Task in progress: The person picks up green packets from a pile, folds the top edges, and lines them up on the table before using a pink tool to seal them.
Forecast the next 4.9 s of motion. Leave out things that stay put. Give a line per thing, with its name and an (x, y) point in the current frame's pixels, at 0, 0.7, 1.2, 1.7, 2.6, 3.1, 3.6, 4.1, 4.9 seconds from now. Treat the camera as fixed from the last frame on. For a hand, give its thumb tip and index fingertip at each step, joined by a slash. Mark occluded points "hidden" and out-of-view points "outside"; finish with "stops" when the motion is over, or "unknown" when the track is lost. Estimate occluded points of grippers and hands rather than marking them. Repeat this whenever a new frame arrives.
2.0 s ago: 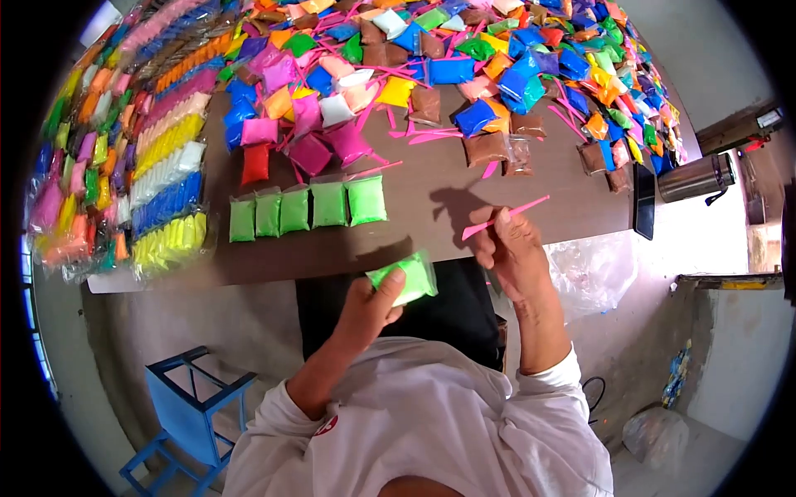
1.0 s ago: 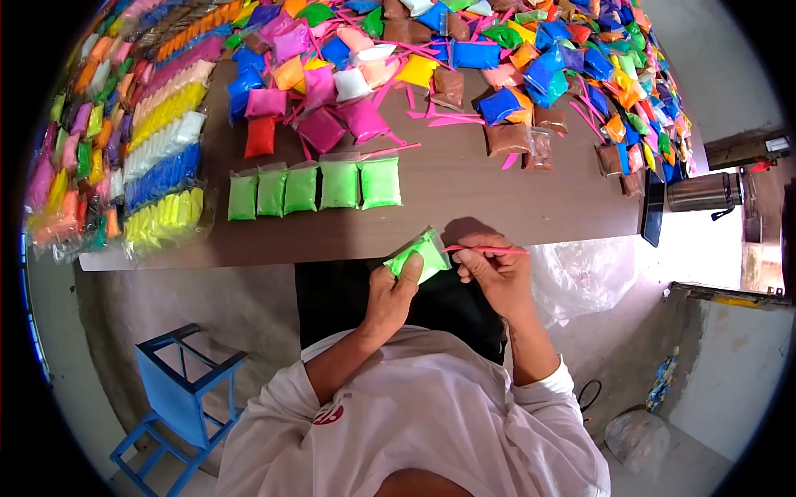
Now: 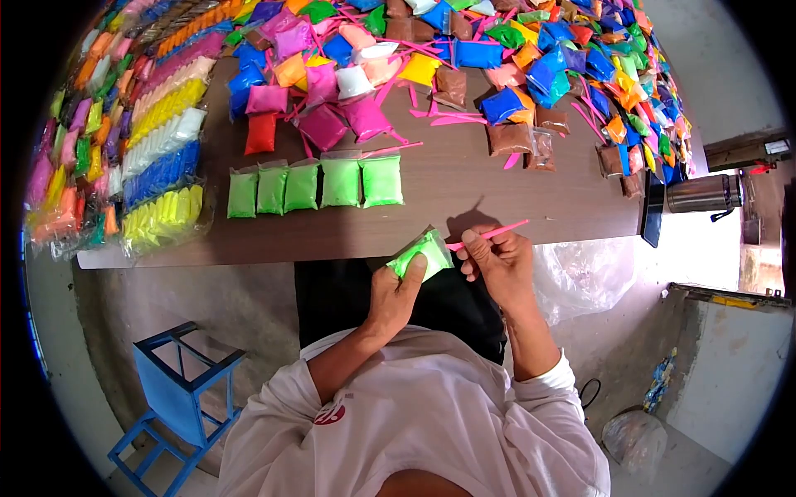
pink plastic tool: (489, 235) (482, 239) (469, 245) (462, 245) (473, 225) (474, 228) (457, 233) (463, 238) (479, 224)
right hand: (468, 232)/(464, 238) (459, 246)/(460, 245) (444, 241)/(456, 237) (442, 232)/(459, 242) (453, 223)/(467, 231) (448, 234)/(463, 238) (438, 228)/(458, 236) (435, 236)/(449, 237) (455, 233)/(457, 234)

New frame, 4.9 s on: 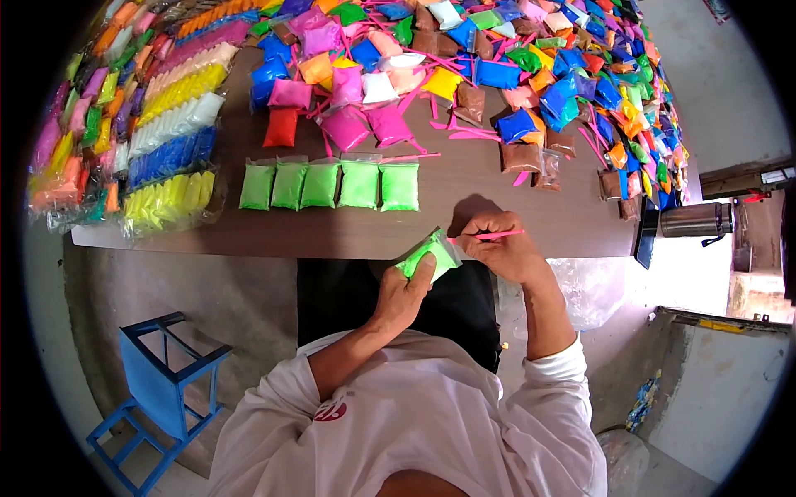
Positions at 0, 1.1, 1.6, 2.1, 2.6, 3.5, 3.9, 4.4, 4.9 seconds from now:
pink plastic tool: (489, 235) (489, 240) (476, 245) (484, 239) (485, 237) (484, 246) (469, 250) (456, 241) (483, 241)
right hand: (466, 242)/(467, 243) (464, 247)/(469, 247) (453, 242)/(463, 243) (459, 230)/(470, 241) (459, 239)/(465, 246) (456, 248)/(463, 248) (444, 242)/(456, 245) (443, 229)/(456, 239) (459, 240)/(461, 241)

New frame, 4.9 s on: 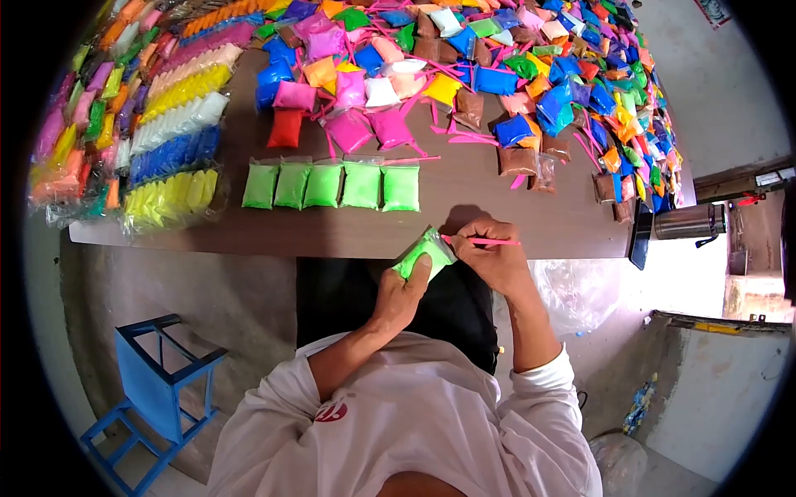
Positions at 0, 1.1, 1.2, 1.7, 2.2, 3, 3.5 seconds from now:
pink plastic tool: (481, 241) (483, 245) (483, 245) (470, 247) (454, 250) (479, 243) (481, 243)

